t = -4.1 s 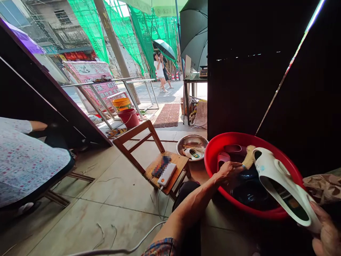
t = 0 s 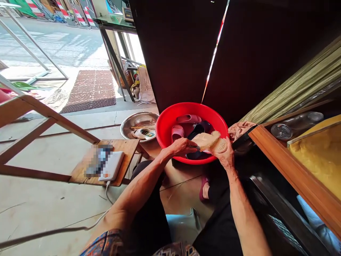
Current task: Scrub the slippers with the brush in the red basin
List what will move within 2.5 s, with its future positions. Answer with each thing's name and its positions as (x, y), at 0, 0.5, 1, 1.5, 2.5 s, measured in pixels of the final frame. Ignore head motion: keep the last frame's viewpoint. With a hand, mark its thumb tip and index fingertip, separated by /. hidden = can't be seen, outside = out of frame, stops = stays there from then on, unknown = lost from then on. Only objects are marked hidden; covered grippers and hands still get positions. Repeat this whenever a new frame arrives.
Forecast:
scrub brush with pale bristles: (203, 144) (202, 138) (210, 141) (196, 140) (195, 139)
left hand: (197, 149)/(198, 148) (195, 143)/(194, 145) (199, 145)/(200, 144) (192, 145)/(191, 146) (190, 147)/(188, 148)
right hand: (211, 151)/(227, 137) (209, 150)/(230, 135) (211, 151)/(229, 136) (214, 150)/(230, 136) (217, 143)/(234, 135)

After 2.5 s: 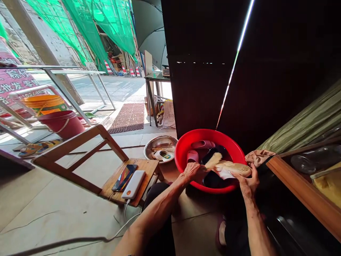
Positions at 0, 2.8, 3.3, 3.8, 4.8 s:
scrub brush with pale bristles: (210, 164) hidden (200, 143) (225, 170) (204, 147)
white slipper with green insole: (230, 170) hidden (221, 157) (222, 156) (223, 153)

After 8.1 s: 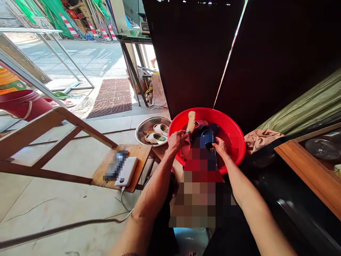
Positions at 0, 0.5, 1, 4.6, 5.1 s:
scrub brush with pale bristles: (190, 126) (187, 129) (201, 133) (215, 140) (223, 134)
dark blue slipper: (214, 146) (209, 145) (219, 143) hidden (238, 145)
left hand: (187, 133)/(186, 132) (185, 137)/(183, 135) (199, 144)/(199, 142) (212, 153)/(211, 147) (211, 147)/(213, 140)

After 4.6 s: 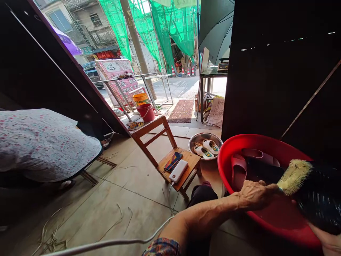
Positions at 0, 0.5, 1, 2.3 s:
scrub brush with pale bristles: (288, 182) (304, 178) (298, 181) (292, 170)
dark blue slipper: hidden (338, 209) (324, 199) (323, 200)
left hand: (280, 196)/(278, 188) (279, 188)/(282, 180) (272, 186)/(277, 179) (278, 179)/(279, 175)

